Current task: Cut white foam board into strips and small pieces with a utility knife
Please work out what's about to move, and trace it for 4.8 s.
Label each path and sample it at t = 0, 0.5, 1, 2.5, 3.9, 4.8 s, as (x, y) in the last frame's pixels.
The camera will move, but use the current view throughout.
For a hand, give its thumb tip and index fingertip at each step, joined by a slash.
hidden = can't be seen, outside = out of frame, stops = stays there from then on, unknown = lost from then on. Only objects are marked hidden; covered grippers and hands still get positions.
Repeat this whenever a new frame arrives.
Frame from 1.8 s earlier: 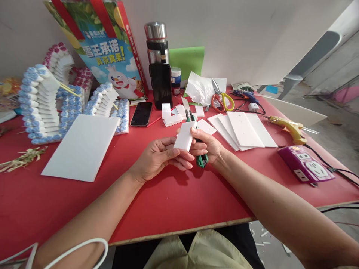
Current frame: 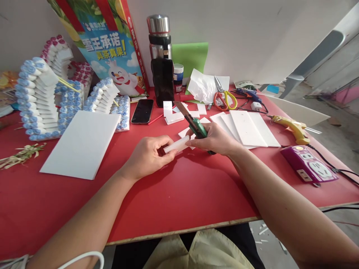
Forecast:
green utility knife: (196, 129) (200, 132) (198, 136) (201, 128) (198, 143) (206, 153)
small white foam block: (177, 145) (180, 145) (183, 151) (184, 147) (183, 142) (183, 142)
left hand: (177, 152)/(174, 153) (179, 151)/(176, 141) (181, 153)/(185, 152) (183, 149)/(185, 150) (183, 145)/(183, 147) (185, 144)/(185, 147)
right hand: (189, 145)/(189, 139) (190, 145)/(198, 143) (188, 150)/(199, 147) (199, 136)/(199, 130) (202, 150)/(199, 150) (219, 161)/(209, 157)

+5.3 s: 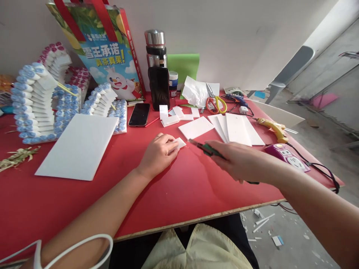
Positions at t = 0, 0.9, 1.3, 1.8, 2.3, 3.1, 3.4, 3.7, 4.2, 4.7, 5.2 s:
green utility knife: (213, 152) (200, 129) (205, 127) (199, 132) (201, 123) (194, 132) (195, 133) (198, 133) (196, 133) (194, 135) (198, 133)
small white foam block: (179, 143) (177, 135) (185, 141) (189, 145) (179, 131) (179, 145) (183, 146) (185, 145) (184, 147) (181, 150) (181, 148)
left hand: (179, 145)/(181, 146) (176, 140)/(181, 134) (180, 149)/(188, 140) (183, 154)/(195, 143) (171, 130)/(170, 125) (178, 144)/(178, 137) (182, 145)/(183, 134) (187, 156)/(189, 135) (185, 155)/(187, 138) (182, 156)/(183, 141) (183, 155)/(181, 145)
right hand: (215, 158)/(214, 159) (188, 136)/(195, 138) (195, 127)/(198, 136) (191, 144)/(195, 144) (189, 135)/(189, 134) (184, 148)/(186, 145) (185, 145)/(192, 146) (188, 144)/(194, 145) (185, 145)/(195, 145) (184, 144)/(193, 148) (196, 141)/(196, 139)

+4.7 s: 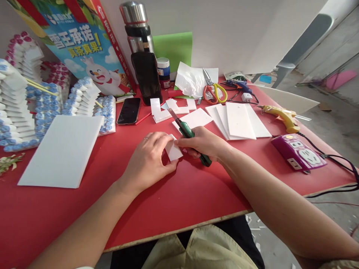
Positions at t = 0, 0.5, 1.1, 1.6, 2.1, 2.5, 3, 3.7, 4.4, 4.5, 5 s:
green utility knife: (187, 132) (192, 130) (187, 131) (189, 140) (186, 143) (182, 144) (175, 140) (194, 158) (203, 158) (196, 154) (181, 145)
left hand: (174, 157)/(175, 140) (176, 155)/(174, 144) (175, 155)/(173, 144) (176, 155)/(173, 146) (176, 155)/(173, 147) (176, 156)/(173, 147) (174, 155)/(175, 145) (178, 154)/(175, 146) (176, 155)/(174, 146) stops
right hand: (176, 143)/(186, 147) (190, 139)/(190, 136) (187, 140)/(184, 136) (192, 148)/(183, 142) (189, 151)/(179, 144) (188, 152)/(177, 144) (185, 154)/(180, 151) (206, 166)/(195, 162) (214, 168)/(198, 152) (205, 161)/(191, 148) (187, 153)/(182, 150)

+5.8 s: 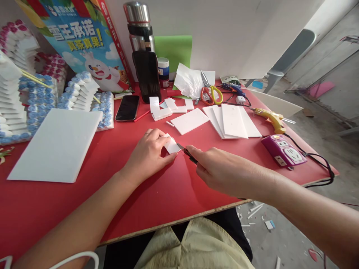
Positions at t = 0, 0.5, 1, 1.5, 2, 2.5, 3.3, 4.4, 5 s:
green utility knife: (192, 157) (196, 165) (197, 167) (193, 136) (224, 142) (268, 151) (189, 124) (200, 115) (213, 105)
small white foam block: (172, 145) (171, 145) (171, 145) (156, 127) (144, 121) (161, 128) (144, 115) (163, 133) (150, 121)
rectangular white foam strip: (190, 121) (190, 121) (190, 121) (190, 121) (190, 121) (190, 121) (190, 121) (185, 127) (186, 123)
small flat white foam piece: (162, 114) (162, 114) (162, 114) (162, 114) (162, 114) (162, 114) (173, 123) (163, 109) (163, 109)
left hand: (176, 151)/(173, 143) (173, 151)/(173, 142) (172, 151)/(172, 143) (160, 133)/(149, 112) (147, 124)/(135, 108) (163, 141)/(148, 107) (152, 129)/(132, 101) (167, 143)/(161, 121) (158, 134)/(142, 108)
right hand: (201, 166)/(191, 158) (205, 175)/(190, 154) (206, 178)/(192, 157) (190, 145)/(195, 147) unknown

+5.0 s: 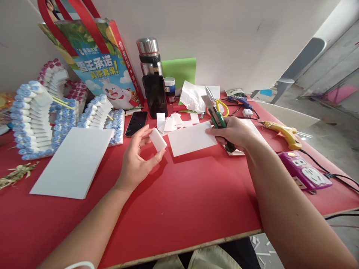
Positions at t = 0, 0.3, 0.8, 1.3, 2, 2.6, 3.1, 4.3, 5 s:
green utility knife: (219, 123) (209, 131) (206, 139) (203, 132) (197, 137) (197, 138) (197, 138) (181, 146) (181, 146)
small white foam block: (158, 140) (170, 153) (172, 164) (169, 156) (172, 156) (172, 156) stops
rectangular white foam strip: (192, 139) (189, 148) (189, 158) (185, 150) (185, 150) (184, 150) (185, 150) (181, 157) (181, 157)
left hand: (164, 152)/(150, 127) (174, 162)/(168, 140) (174, 173)/(177, 157) (174, 165)/(172, 145) (177, 166)/(173, 151) (171, 168)/(175, 152) (172, 166)/(175, 153) (158, 154)/(162, 147) (164, 150)/(168, 150)
right hand: (207, 132)/(219, 133) (199, 142)/(212, 143) (199, 150)/(207, 148) (195, 144)/(201, 139) (192, 149)/(201, 146) (192, 149)/(202, 145) (192, 149)/(201, 146) (176, 156)/(180, 153) (176, 157)/(181, 155)

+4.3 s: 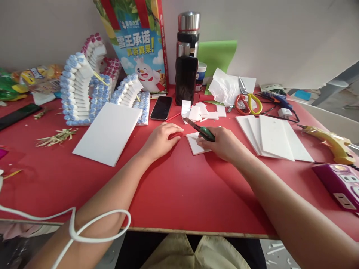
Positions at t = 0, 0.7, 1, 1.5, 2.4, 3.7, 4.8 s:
green utility knife: (206, 134) (206, 135) (205, 134) (205, 133) (227, 125) (206, 136) (225, 161)
rectangular white foam strip: (205, 145) (205, 145) (204, 145) (204, 146) (210, 135) (213, 128) (214, 136)
left hand: (182, 138)/(185, 132) (188, 136)/(190, 137) (186, 135)/(190, 133) (200, 156)/(199, 142) (197, 150)/(197, 145) stops
right hand: (199, 144)/(203, 141) (199, 144)/(203, 143) (199, 144)/(203, 142) (199, 142)/(203, 142) (222, 133)/(224, 129) (218, 147)/(213, 151) (240, 176)/(229, 167)

